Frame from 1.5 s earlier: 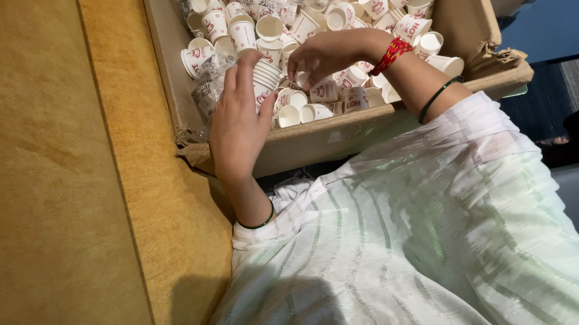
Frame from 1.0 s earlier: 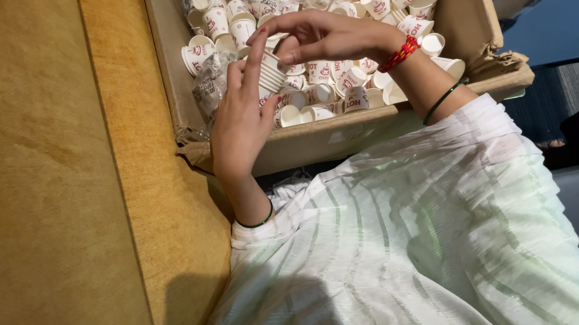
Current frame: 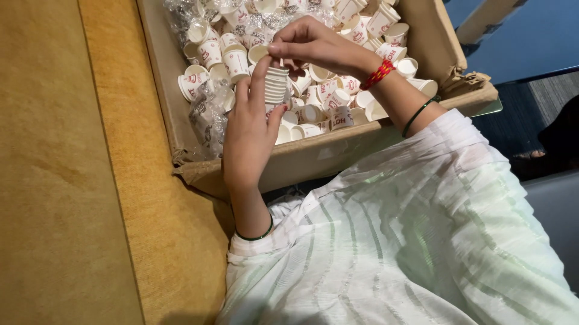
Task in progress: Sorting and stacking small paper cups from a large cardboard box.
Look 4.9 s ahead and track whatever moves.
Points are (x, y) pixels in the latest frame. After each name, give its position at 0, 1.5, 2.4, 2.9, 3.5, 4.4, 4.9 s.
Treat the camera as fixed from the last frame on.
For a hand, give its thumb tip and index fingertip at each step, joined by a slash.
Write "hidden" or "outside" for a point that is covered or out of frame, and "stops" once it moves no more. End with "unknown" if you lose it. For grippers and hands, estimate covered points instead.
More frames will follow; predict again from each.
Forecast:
stack of nested paper cups: (275, 90) (320, 102) (318, 97) (319, 98) (320, 101) (318, 99) (326, 94)
white paper cup with red print: hidden hidden (373, 53) (368, 72) (342, 86) (347, 75) hidden
left hand: (285, 103)/(264, 57) (315, 123)/(327, 70) (305, 121)/(325, 61) (305, 120)/(324, 66) (309, 124)/(334, 70) (309, 122)/(325, 62) (310, 124)/(324, 60)
right hand: (272, 55)/(280, 68) (367, 111)/(360, 101) (380, 69)/(388, 42) (365, 67)/(350, 63) (363, 78)/(348, 82) (360, 78)/(360, 47) (359, 64)/(358, 54)

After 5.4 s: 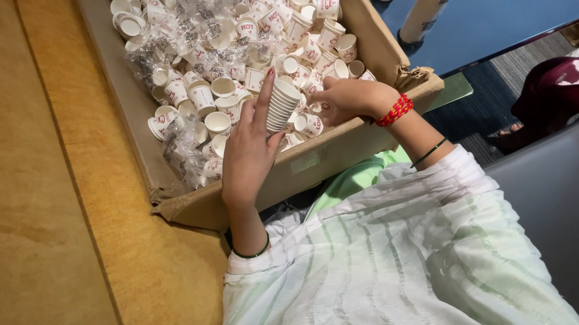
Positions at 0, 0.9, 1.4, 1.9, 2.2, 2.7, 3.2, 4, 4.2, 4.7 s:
short stack of paper cups: (322, 107) (304, 68) (297, 80) hidden hidden hidden hidden hidden hidden hidden
white paper cup with red logo: hidden hidden hidden hidden hidden hidden (311, 89) (329, 38) (315, 53) (312, 84)
white paper cup with red print: hidden hidden hidden hidden hidden hidden hidden (309, 25) (308, 32) (294, 55)
left hand: (284, 133)/(268, 73) (283, 132)/(260, 70) (282, 134)/(255, 70) (291, 131)/(254, 71) (291, 131)/(256, 71) (290, 133)/(254, 71) (290, 132)/(257, 69) (281, 131)/(252, 70) (262, 133)/(252, 69) (248, 134)/(260, 87)
right hand: (328, 125)/(313, 106) (309, 80)/(306, 61) (296, 55)/(279, 33) (336, 110)/(311, 96) (341, 97)/(330, 91) (343, 106)/(343, 90) (328, 94)/(316, 78) (322, 37)/(330, 26) (319, 49)/(328, 38) (302, 82)/(312, 56)

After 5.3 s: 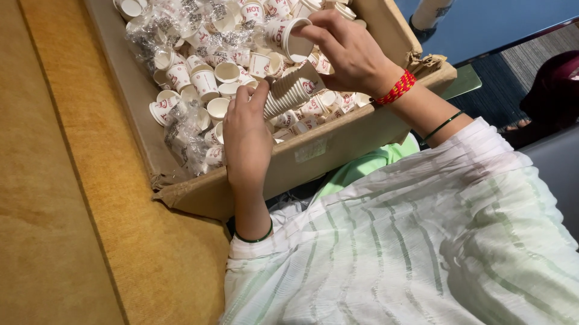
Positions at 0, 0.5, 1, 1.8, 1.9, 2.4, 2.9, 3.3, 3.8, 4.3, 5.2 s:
stack of nested paper cups: (286, 93) (267, 80) (278, 78) (280, 80) (282, 82) (283, 83) (281, 85) (282, 88) (282, 99) (279, 99) (281, 93)
white paper cup with red print: (289, 37) (298, 23) hidden hidden hidden hidden hidden hidden hidden hidden hidden
white paper cup with red print: hidden hidden hidden hidden (321, 101) (326, 35) (301, 51) hidden hidden hidden hidden
left hand: (254, 119)/(263, 82) (258, 121)/(240, 72) (254, 122)/(247, 72) (253, 122)/(251, 73) (254, 122)/(253, 76) (254, 122)/(254, 75) (261, 127)/(257, 77) (253, 125)/(262, 73) (255, 121)/(272, 78) (255, 124)/(267, 79) (258, 128)/(260, 79)
right hand: (315, 71)/(302, 30) (313, 38)/(312, 19) (314, 41)/(313, 36) (324, 124)/(313, 101) (320, 119)/(321, 103) (317, 22)/(318, 24) (311, 50)/(307, 22) (312, 80)/(314, 81) (316, 121)/(309, 112) (292, 123)/(285, 104) (299, 108)/(285, 91)

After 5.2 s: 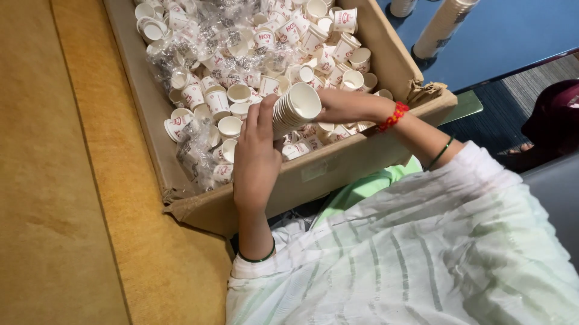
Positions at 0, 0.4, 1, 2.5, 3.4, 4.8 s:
stack of nested paper cups: (292, 110) (299, 112) (299, 111) (316, 122) (486, 49) (490, 37)
left hand: (269, 142)/(274, 97) (275, 141)/(276, 98) (268, 144)/(275, 98) (270, 136)/(295, 99) (358, 121)/(346, 100) (392, 43)/(413, 3)
right hand: (308, 124)/(295, 107) (324, 147)/(313, 143) (327, 147)/(312, 139) (327, 124)/(310, 96) (450, 79)/(481, 54) (459, 148)/(460, 141)

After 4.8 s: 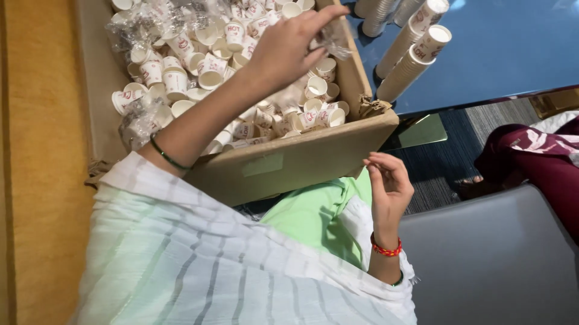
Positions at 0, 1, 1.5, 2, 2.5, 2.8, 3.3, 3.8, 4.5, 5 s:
stack of nested paper cups: (412, 65) (412, 65) (412, 65) (412, 65) (412, 65) (408, 67) (406, 71) (414, 84) (378, 112) (239, 71)
clear plastic sleeve: (329, 41) (440, 180) (423, 131) (470, 60) (461, 56) (438, 57) (418, 70) (421, 85) (380, 113) (250, 74)
left hand: (324, 48)/(342, 11) (428, 107)/(426, 127) (416, 66)/(417, 76) (423, 22)/(414, 34) (401, 47)/(390, 51) (386, 64)/(386, 58) (373, 79)/(377, 74) (375, 83)/(379, 80) (404, 38)/(400, 26) outside
right hand: (371, 166)/(373, 159) (440, 124)/(437, 126) (458, 84)/(457, 89) (466, 36)/(475, 26) (427, 71)/(437, 52) (417, 78)/(422, 65) (401, 86)/(403, 81) (395, 105)/(394, 98) (418, 61)/(406, 60) (259, 38)/(260, 36)

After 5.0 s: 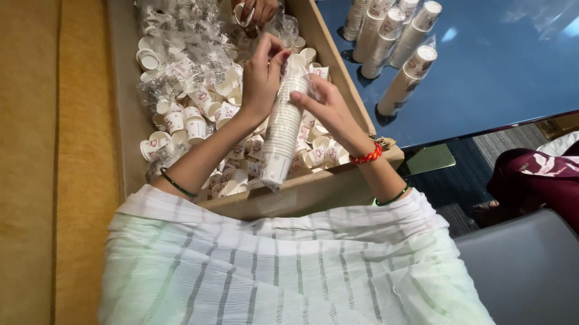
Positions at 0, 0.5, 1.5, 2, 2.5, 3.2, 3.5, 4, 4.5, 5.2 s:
stack of nested paper cups: (285, 126) (308, 77) (286, 97) (286, 109) (220, 90) (263, 117) (272, 111) (291, 48) (247, 38) (363, 121)
clear plastic sleeve: (285, 125) (310, 80) (288, 104) (289, 115) (225, 94) (267, 123) (276, 117) (293, 51) (250, 42) (373, 128)
left hand: (285, 51)/(282, 56) (255, 42)/(256, 45) (245, 49)/(241, 48) (275, 55)/(280, 73) (241, 22)/(260, 54) (262, 45)/(261, 74) (269, 50)/(272, 74) (311, 89)/(294, 43) (279, 49)/(292, 55) (344, 159)/(343, 121)
right hand: (295, 96)/(292, 93) (290, 72)/(275, 72) (299, 49)/(299, 60) (289, 63)/(296, 67) (296, 54)/(300, 69) (277, 78)/(280, 77) (283, 70)/(281, 66) (308, 56)/(304, 51) (297, 59)/(287, 47) (328, 158)/(344, 131)

